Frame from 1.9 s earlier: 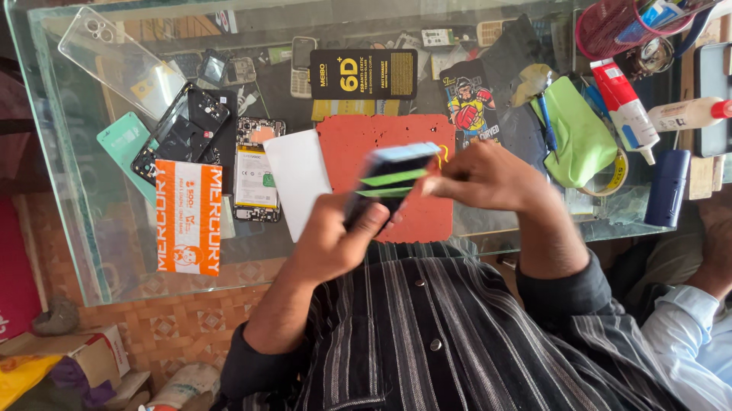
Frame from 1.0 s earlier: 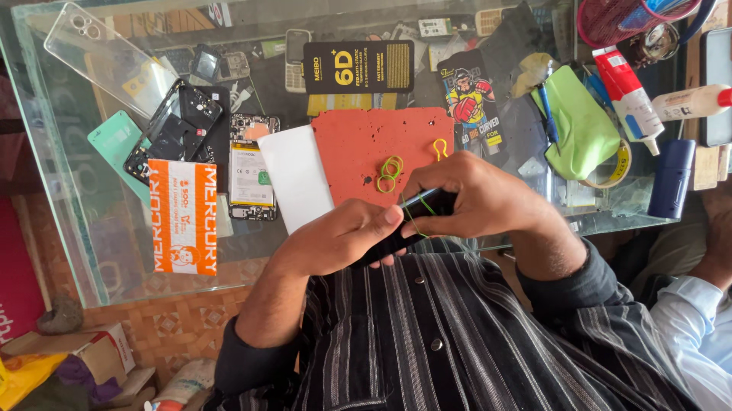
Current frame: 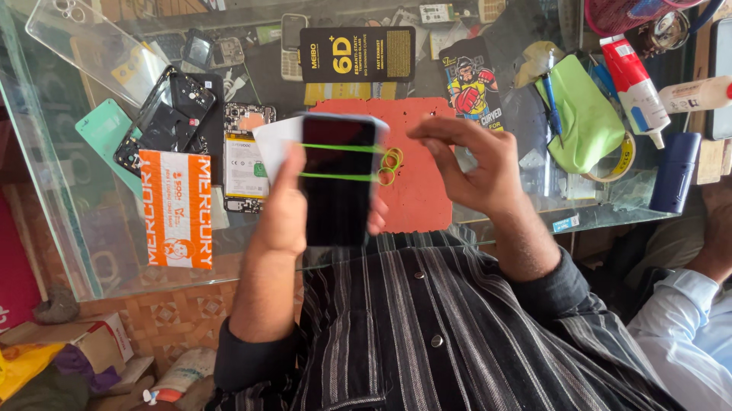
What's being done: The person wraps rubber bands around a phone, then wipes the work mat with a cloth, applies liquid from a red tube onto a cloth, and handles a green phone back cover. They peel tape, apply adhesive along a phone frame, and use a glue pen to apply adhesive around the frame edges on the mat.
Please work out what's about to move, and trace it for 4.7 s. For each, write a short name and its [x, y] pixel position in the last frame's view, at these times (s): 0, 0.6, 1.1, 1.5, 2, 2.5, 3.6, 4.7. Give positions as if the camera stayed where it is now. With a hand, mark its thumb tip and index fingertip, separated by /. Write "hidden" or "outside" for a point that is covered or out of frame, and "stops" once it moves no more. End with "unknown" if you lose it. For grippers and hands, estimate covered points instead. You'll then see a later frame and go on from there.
black-screen smartphone: [340, 180] [314, 173] [363, 165] [335, 159] [338, 181] [349, 176] [410, 198] [377, 204]
green rubber band: [341, 148] [305, 144] [361, 135] [323, 125] [330, 143] [325, 154] hidden [352, 239]
green rubber band: [339, 177] [317, 165] [366, 157] [338, 145] [336, 169] [343, 175] hidden [366, 226]
green rubber band: [392, 159] [391, 164] [402, 143] [377, 134] [390, 175] [442, 165] [415, 203] [400, 188]
left hand: [287, 142]/[376, 164] [276, 165]/[346, 151] [342, 161]/[382, 141] [305, 145]/[370, 138] [282, 162]/[370, 174] [357, 187]/[379, 160] [400, 215]/[419, 191] [368, 170]/[396, 206]
right hand: [432, 149]/[426, 125] [401, 160]/[398, 156] [419, 135]/[419, 132] [420, 142]/[419, 134] [427, 150]/[422, 165] [426, 188]/[427, 147] [436, 207]/[454, 185] [420, 175]/[409, 164]

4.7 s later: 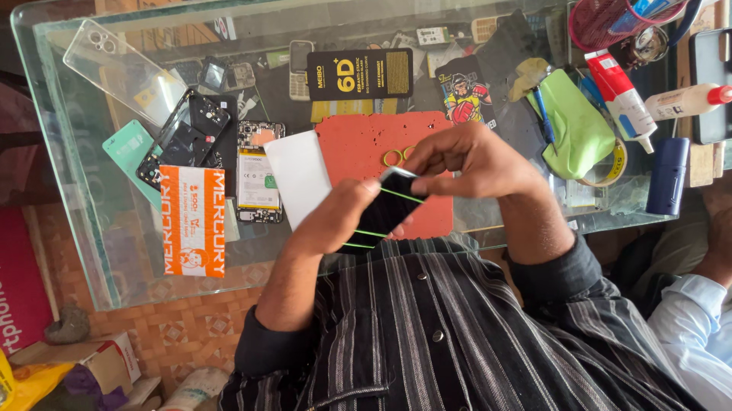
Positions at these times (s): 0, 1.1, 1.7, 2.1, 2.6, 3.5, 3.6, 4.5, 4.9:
black-screen smartphone: [381, 211] [300, 199] [400, 210] [402, 202] [352, 172] [405, 208] [406, 222] [369, 195] [290, 175]
green rubber band: [358, 245] [320, 234] [339, 234] [353, 233] [369, 233] [376, 251] [373, 251] [355, 252] [320, 219]
green rubber band: [371, 233] [309, 220] [330, 216] [344, 212] [362, 208] [387, 238] [384, 237] [359, 227] [309, 201]
green rubber band: [403, 195] [287, 179] [308, 161] [323, 148] [341, 133] [410, 192] [407, 188] [376, 154] [273, 149]
green rubber band: [409, 153] [423, 187] [405, 182] [429, 177] [457, 171] [445, 192] [415, 219] [367, 188] [291, 174]
left hand: [371, 179]/[400, 214] [246, 186]/[331, 196] [381, 193]/[397, 214] [412, 210]/[396, 226] [296, 161]/[384, 162] [366, 198]/[412, 226] [394, 219]/[400, 238] [329, 168]/[394, 188] [231, 180]/[324, 156]
right hand: [420, 182]/[410, 172] [602, 156]/[546, 148] [406, 222]/[401, 195] [409, 222]/[418, 175] [618, 175]/[622, 151] [444, 259]/[406, 141] [414, 271]/[394, 185] [413, 197]/[415, 158] [396, 189]/[397, 180]

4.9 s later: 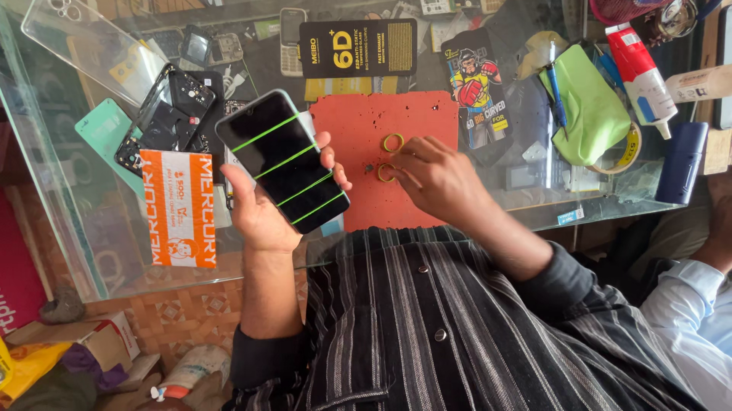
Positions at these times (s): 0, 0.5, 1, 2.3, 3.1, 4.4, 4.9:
black-screen smartphone: [284, 162] [343, 187] [300, 197] [304, 164] [321, 191] [384, 174] [358, 164]
green rubber band: [317, 209] [354, 227] [315, 236] [333, 212] hidden hidden hidden
green rubber band: [304, 190] [353, 209] [310, 221] [324, 188] hidden hidden hidden
green rubber band: [264, 134] [340, 160] [291, 175] [281, 129] hidden hidden hidden
green rubber band: [285, 161] [346, 186] [305, 198] [300, 157] hidden hidden hidden
green rubber band: [387, 172] [387, 171] [434, 181] [312, 161] [330, 191] [373, 171] [335, 162]
green rubber band: [392, 143] [392, 143] [392, 143] [392, 143] [382, 178] [438, 166] [362, 174]
left hand: [220, 168]/[319, 141] [316, 200]/[374, 172] [265, 207]/[339, 189] [305, 165]/[305, 150] [318, 193]/[325, 168] [397, 170]/[372, 146] [366, 151]/[334, 129]
right hand: [396, 175]/[397, 166] [400, 166]/[403, 161] [578, 158]/[559, 148] [409, 153]/[406, 142] [486, 153]/[444, 164] [420, 227]/[421, 130] [374, 223]/[373, 190]

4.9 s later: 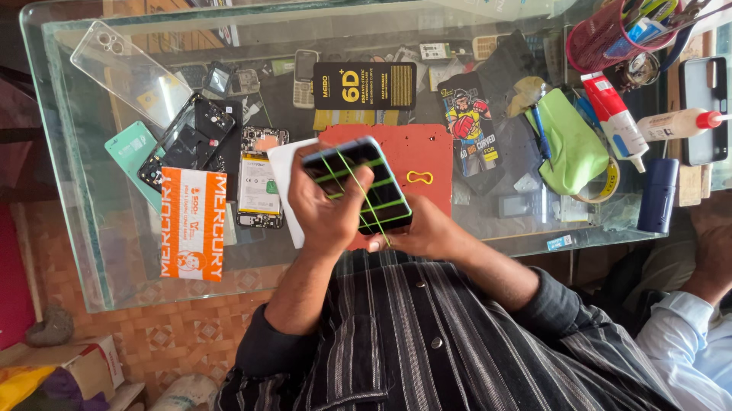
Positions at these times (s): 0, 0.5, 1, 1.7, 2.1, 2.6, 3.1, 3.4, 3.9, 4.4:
black-screen smartphone: [360, 186] [347, 168] [353, 171] [347, 177] [347, 190] [346, 200] [368, 208] [366, 210] [371, 215] [366, 212]
green rubber band: hidden [377, 212] [385, 216] [379, 221] [369, 231] [367, 234] [372, 237] [376, 239] [381, 242] [381, 242]
green rubber band: hidden [361, 190] [369, 193] [365, 200] [358, 210] [359, 219] [367, 223] [373, 226] stops
green rubber band: hidden [327, 133] [331, 137] [332, 144] [335, 160] [340, 181] hidden hidden hidden hidden
green rubber band: hidden [341, 162] [347, 163] [344, 172] [342, 184] [351, 198] hidden hidden hidden hidden
green rubber band: [340, 183] [334, 179] [341, 183] [335, 189] [336, 200] [338, 211] [350, 216] [357, 219] [370, 225] [358, 228]
green rubber band: [364, 196] [347, 169] [354, 171] [349, 179] [346, 194] [348, 202] hidden hidden hidden [370, 224]
yellow rubber band: [420, 177] [420, 177] [420, 177] [420, 177] [420, 177] [419, 176] [394, 156] [383, 178] [395, 167] [384, 177]
left hand: [368, 174]/[340, 153] [302, 147]/[304, 121] [280, 147]/[302, 121] [294, 151]/[317, 117] [304, 159]/[323, 136] [332, 187]/[332, 156] [381, 190]/[369, 152] [383, 187]/[373, 173] [383, 188]/[369, 164] [370, 178]/[362, 169]
right hand: [374, 243]/[373, 213] [397, 224]/[394, 179] [391, 244]/[404, 169] [390, 240]/[392, 173] [458, 261]/[462, 252] [429, 183]/[429, 171] [410, 165]/[412, 163] [405, 185]/[397, 176] [412, 176]/[410, 171] [407, 186]/[404, 183]

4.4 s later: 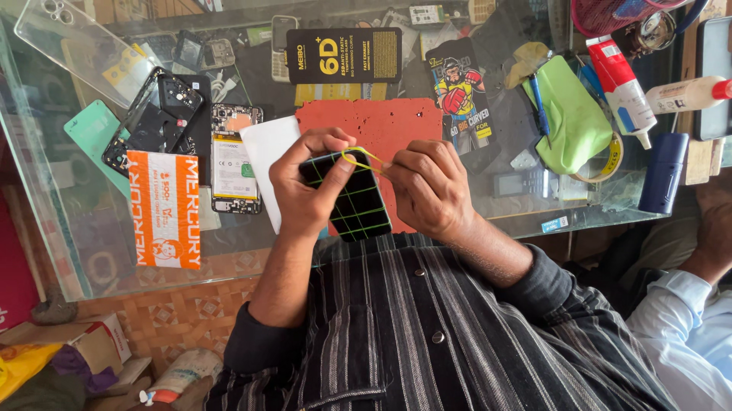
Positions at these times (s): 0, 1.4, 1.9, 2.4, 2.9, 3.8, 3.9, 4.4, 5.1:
black-screen smartphone: [349, 196] [364, 201] [324, 159] [337, 155] [345, 154] [424, 191] [424, 194] [417, 191] [406, 188]
green rubber band: [365, 228] [370, 239] [356, 197] [369, 189] [383, 181] [434, 164] [440, 162] [427, 154] [414, 136]
green rubber band: [360, 213] [368, 222] [334, 178] [346, 170] [354, 165] [420, 188] [428, 190] [424, 186] [409, 172]
green rubber band: hidden hidden [287, 123] [294, 126] [294, 130] [394, 237] [400, 239] [405, 240] [391, 242]
green rubber band: hidden hidden [306, 150] [312, 150] [319, 146] [410, 218] [412, 221] [412, 220] [398, 215]
green rubber band: [341, 213] [352, 225] [314, 184] [325, 179] [336, 176] [422, 203] [433, 206] [432, 205] [415, 190]
green rubber band: [355, 209] [366, 217] [321, 170] [333, 164] [342, 162] [412, 192] [420, 196] [416, 197] [399, 185]
yellow rubber band: [364, 160] [377, 157] [331, 158] [341, 148] [347, 143] [419, 182] [409, 189] [401, 190] [381, 182]
left hand: [353, 160]/[344, 150] [375, 156]/[372, 144] [267, 107]/[268, 103] [272, 105]/[278, 99] [272, 111]/[277, 97] [339, 143]/[407, 168] [370, 167]/[439, 191] [386, 161]/[447, 186] [367, 144]/[436, 169]
right hand: [392, 168]/[389, 165] [403, 161]/[396, 152] [406, 201]/[408, 208] [394, 198]/[406, 186] [411, 187]/[427, 179] [461, 136]/[443, 121] [446, 144]/[430, 131] [424, 122]/[414, 120] [438, 191]/[417, 91]

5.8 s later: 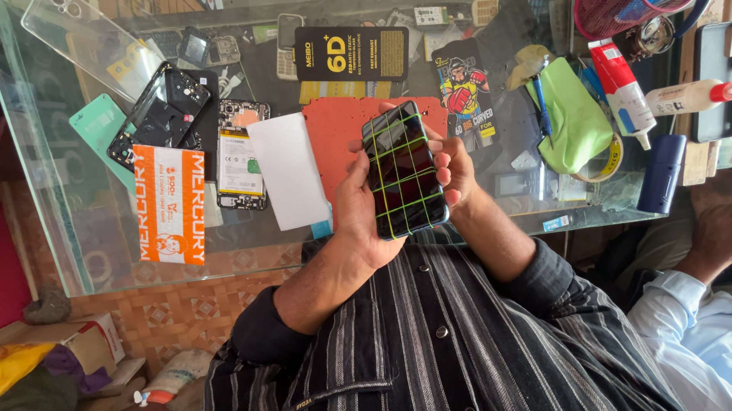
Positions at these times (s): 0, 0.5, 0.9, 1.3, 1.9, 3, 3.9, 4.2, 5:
black-screen smartphone: [405, 171] [420, 191] [424, 201] [424, 201] [426, 198] [396, 164] [396, 161] [393, 155] [558, 207]
green rubber band: [392, 126] [424, 139] [430, 152] [430, 153] [431, 150] [393, 120] [393, 119] [386, 115] hidden
green rubber band: [399, 148] [420, 176] [425, 190] [424, 191] [427, 188] [397, 156] [398, 154] [393, 147] hidden
green rubber band: [411, 203] [414, 247] [414, 259] [414, 259] [416, 255] [402, 223] [405, 216] [406, 208] hidden
green rubber band: [405, 179] [415, 218] [417, 231] [417, 230] [420, 228] [401, 196] [401, 193] [400, 184] hidden
green rubber band: [414, 169] [432, 192] [435, 203] [436, 204] [437, 200] [417, 162] [417, 159] [411, 152] hidden
green rubber band: [397, 174] [413, 191] [416, 201] [416, 201] [419, 198] [397, 164] [399, 161] [395, 155] hidden
yellow rubber band: [381, 177] [395, 188] [397, 196] [396, 196] [400, 193] [377, 165] [377, 164] [375, 158] hidden
left hand: [358, 148]/[415, 142] [372, 151]/[457, 170] [374, 160]/[453, 166] [374, 160]/[457, 169] [375, 158]/[460, 167] [347, 152]/[426, 149] [349, 153]/[421, 154] [350, 154]/[378, 138] [454, 207]/[472, 177]
right hand: [455, 134]/[373, 99] [454, 190]/[420, 95] [461, 212]/[428, 104] [462, 211]/[428, 104] [466, 206]/[430, 101] [402, 249]/[447, 131] [408, 248]/[442, 133] [391, 240]/[432, 124] [504, 225]/[569, 208]

